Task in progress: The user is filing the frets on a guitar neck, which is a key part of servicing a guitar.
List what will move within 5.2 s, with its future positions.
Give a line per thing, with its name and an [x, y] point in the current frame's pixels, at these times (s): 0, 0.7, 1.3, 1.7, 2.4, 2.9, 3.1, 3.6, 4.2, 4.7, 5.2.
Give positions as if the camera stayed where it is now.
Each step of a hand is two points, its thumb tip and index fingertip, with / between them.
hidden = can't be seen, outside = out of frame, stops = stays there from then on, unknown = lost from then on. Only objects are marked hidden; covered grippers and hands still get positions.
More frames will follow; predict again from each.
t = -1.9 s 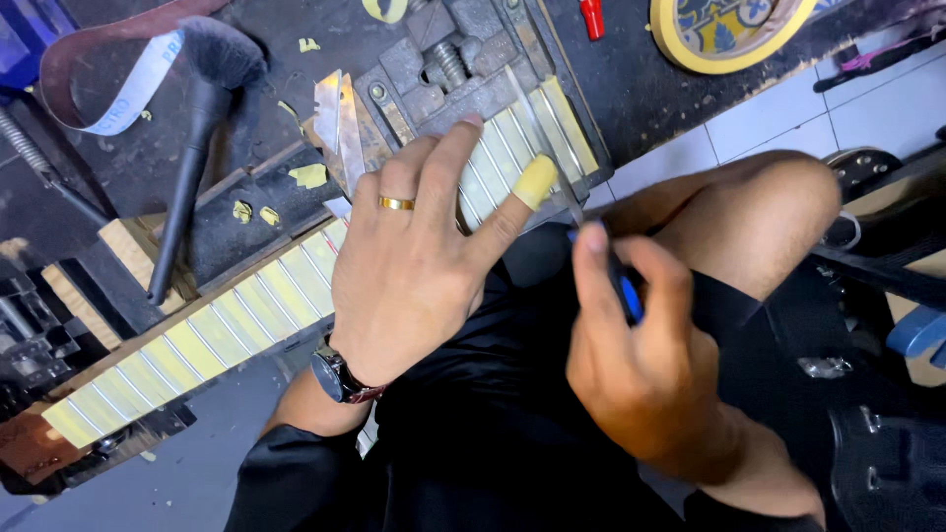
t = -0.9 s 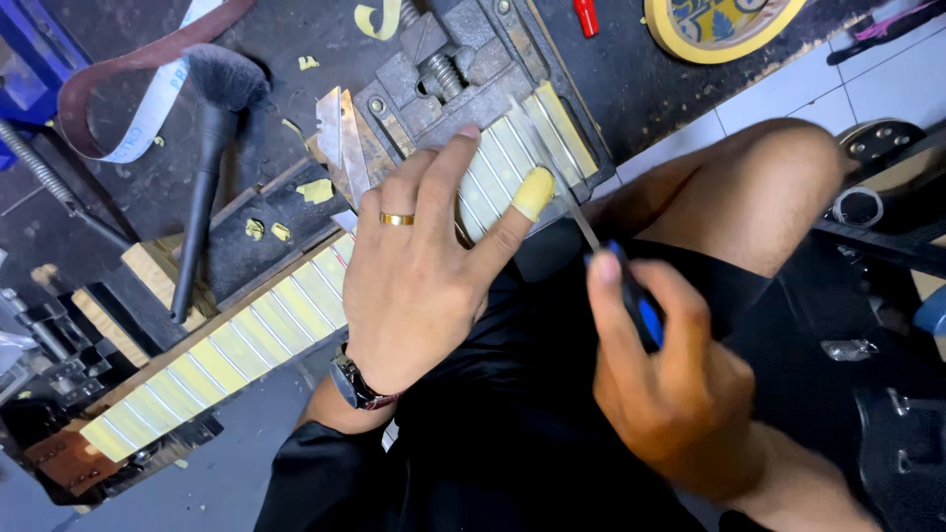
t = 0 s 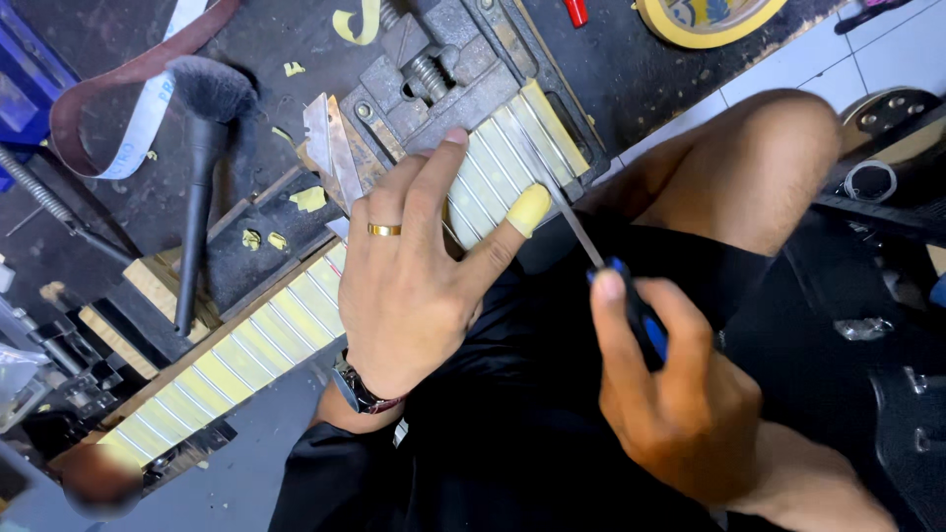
metal file with black and blue handle: [591, 253] [570, 209] [618, 252] [567, 188] [603, 245] [581, 215] [606, 235] [608, 243] [666, 230] [651, 249] [614, 293]
left hand: [525, 227]/[488, 153] [510, 214]/[539, 184] [502, 210]/[546, 185] [484, 208]/[544, 174] [481, 207]/[535, 167] [508, 209]/[543, 171] [511, 209]/[531, 162] [535, 222]/[468, 144] [510, 214]/[496, 143] [510, 210]/[522, 221] [453, 208]/[534, 194]
right hand: [619, 306]/[605, 274] [605, 276]/[588, 240] [676, 322]/[656, 264] [628, 263]/[604, 199] [634, 305]/[624, 255] [616, 270]/[601, 229] [651, 299]/[634, 246] [654, 313]/[640, 255] [703, 309]/[703, 242] [687, 328]/[687, 264] [650, 356]/[646, 308]

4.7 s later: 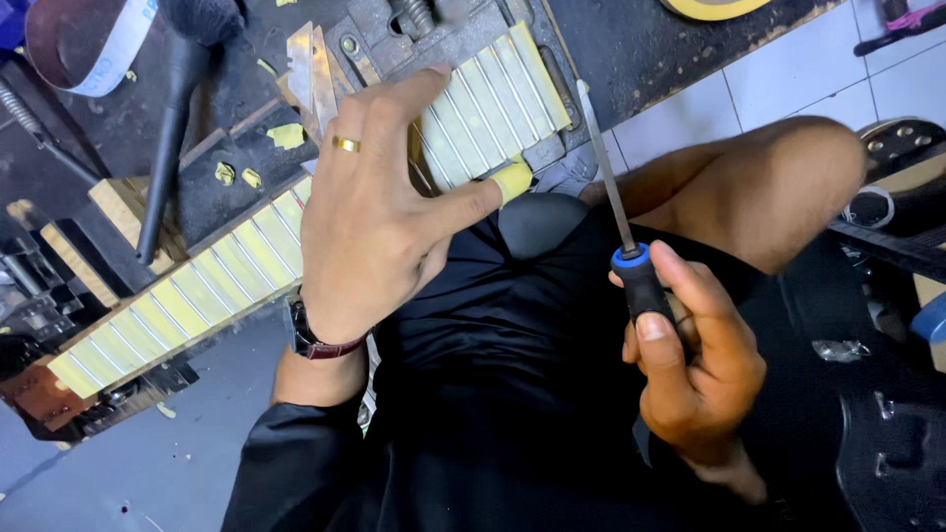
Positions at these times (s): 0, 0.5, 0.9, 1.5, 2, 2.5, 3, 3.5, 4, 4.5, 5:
metal file with black and blue handle: [624, 231] [581, 271] [577, 257] [532, 179] [527, 156] [524, 148] [539, 175] [554, 209] [569, 242] [581, 268] [581, 226]
left hand: [484, 172]/[496, 186] [427, 163]/[507, 155] [456, 171]/[508, 140] [441, 175]/[505, 135] [453, 168]/[490, 120] [486, 172]/[462, 145] [487, 174]/[471, 143] [475, 169]/[490, 134] [468, 165]/[498, 138] [466, 169]/[497, 146] [483, 181]/[463, 156]
right hand: [649, 314]/[657, 250] [609, 337]/[611, 289] [595, 318]/[594, 272] [561, 256]/[550, 198] [569, 246]/[555, 174] [570, 235]/[552, 162] [582, 261]/[567, 186] [591, 284]/[582, 216] [598, 309]/[593, 251] [604, 324]/[602, 270] [608, 301]/[613, 229]

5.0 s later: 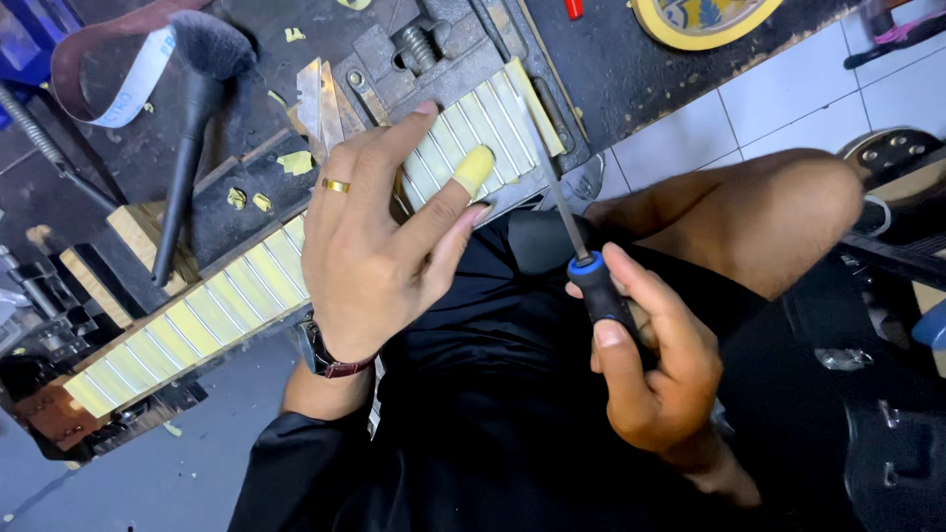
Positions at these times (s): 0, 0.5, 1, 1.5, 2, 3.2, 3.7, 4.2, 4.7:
metal file with black and blue handle: [578, 244] [573, 276] [557, 246] [527, 189] [522, 174] [569, 255] [579, 273] [577, 270] [565, 252]
left hand: [483, 204]/[464, 181] [470, 192]/[503, 172] [476, 197]/[484, 150] [458, 192]/[501, 163] [456, 187]/[500, 157] [458, 189]/[500, 157] [494, 212]/[437, 128] [492, 199]/[484, 169] [494, 205]/[439, 122]
right hand: [606, 316]/[609, 247] [599, 339]/[597, 287] [578, 307]/[572, 258] [559, 269]/[547, 210] [563, 259]/[553, 194] [594, 315]/[590, 261] [605, 329]/[601, 278] [600, 326]/[600, 276] [592, 311]/[592, 261]

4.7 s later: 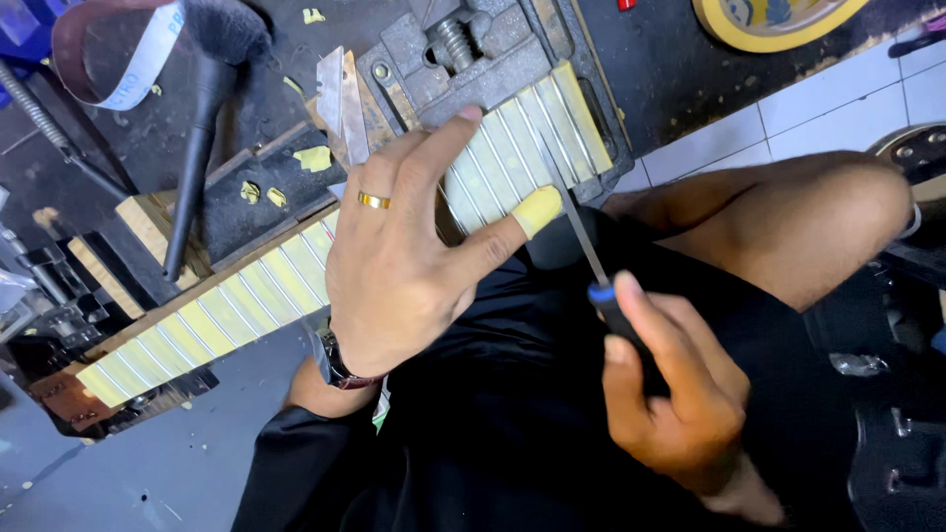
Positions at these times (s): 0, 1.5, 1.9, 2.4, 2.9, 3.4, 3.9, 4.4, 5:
metal file with black and blue handle: [596, 270] [577, 238] [564, 203] [594, 279] [590, 273] [605, 300] [590, 242] [598, 271] [600, 264]
left hand: [523, 219]/[467, 127] [508, 202]/[539, 180] [492, 200]/[532, 182] [515, 208]/[530, 177] [514, 204]/[530, 176] [513, 207]/[529, 183] [517, 208]/[538, 193] [506, 203]/[543, 183] [507, 205]/[548, 182]
right hand: [621, 335]/[624, 283] [611, 324]/[614, 256] [598, 284]/[598, 218] [613, 340]/[616, 294] [607, 330]/[611, 282] [627, 366]/[633, 311] [622, 314]/[626, 250] [621, 344]/[630, 288] [625, 340]/[634, 279]

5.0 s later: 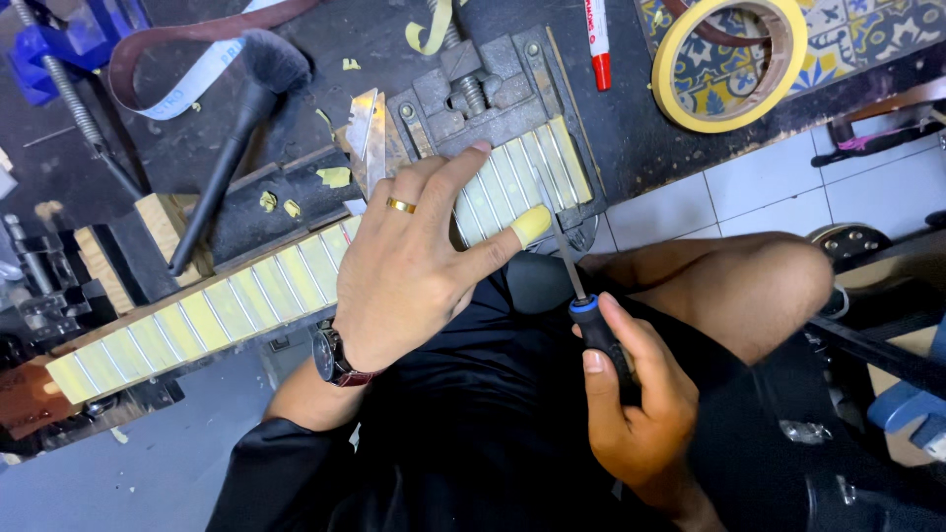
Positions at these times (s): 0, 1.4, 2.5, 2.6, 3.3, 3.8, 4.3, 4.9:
metal file with black and blue handle: [576, 285] [608, 296] [583, 297] [585, 310] [552, 230] [553, 223] [550, 216] [576, 283]
left hand: [502, 227]/[539, 207] [509, 234]/[515, 218] [505, 226]/[538, 210] [507, 227]/[537, 209] [517, 237]/[478, 156] [505, 226]/[530, 198] [499, 225]/[534, 202] [504, 227]/[539, 209]
right hand: [595, 352]/[604, 299] [617, 367]/[646, 315] [603, 367]/[616, 318] [600, 380]/[616, 336] [575, 301]/[573, 251] [578, 304]/[580, 244] [578, 300]/[583, 240] [598, 356]/[605, 299]

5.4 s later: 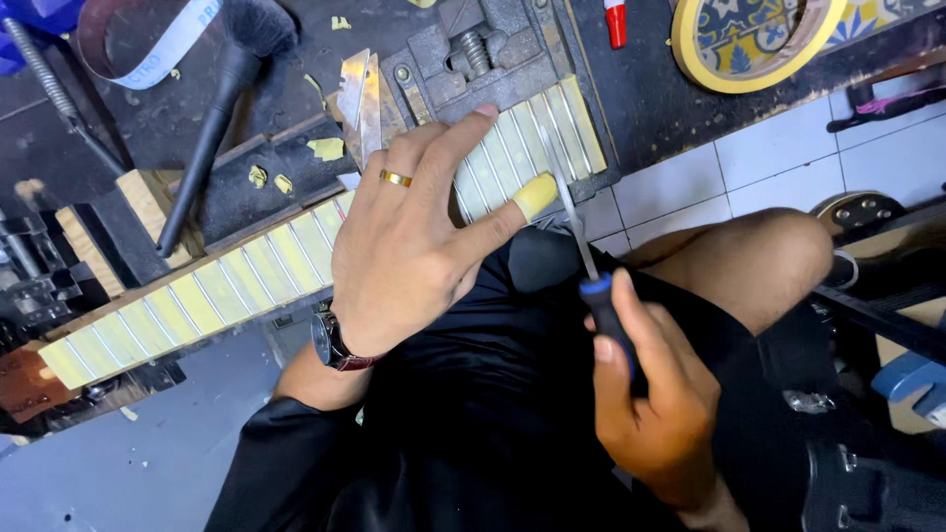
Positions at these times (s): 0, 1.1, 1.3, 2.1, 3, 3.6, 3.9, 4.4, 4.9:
metal file with black and blue handle: [588, 265] [597, 291] [566, 181] [587, 278] [559, 192] [591, 283] [561, 190] [570, 211] [568, 229]
left hand: [510, 197]/[547, 176] [506, 194]/[527, 164] [514, 198]/[519, 163] [510, 207]/[523, 189] [510, 196]/[526, 166] [507, 190]/[521, 172] [496, 189]/[521, 172] [503, 190]/[537, 167] [508, 193]/[541, 165]
right hand: [609, 338]/[619, 277] [614, 353]/[621, 292] [600, 265]/[606, 194] [600, 346]/[602, 306] [593, 293]/[573, 227] [598, 351]/[595, 292] [594, 283]/[579, 220] [583, 293]/[592, 236] [586, 298]/[587, 244]

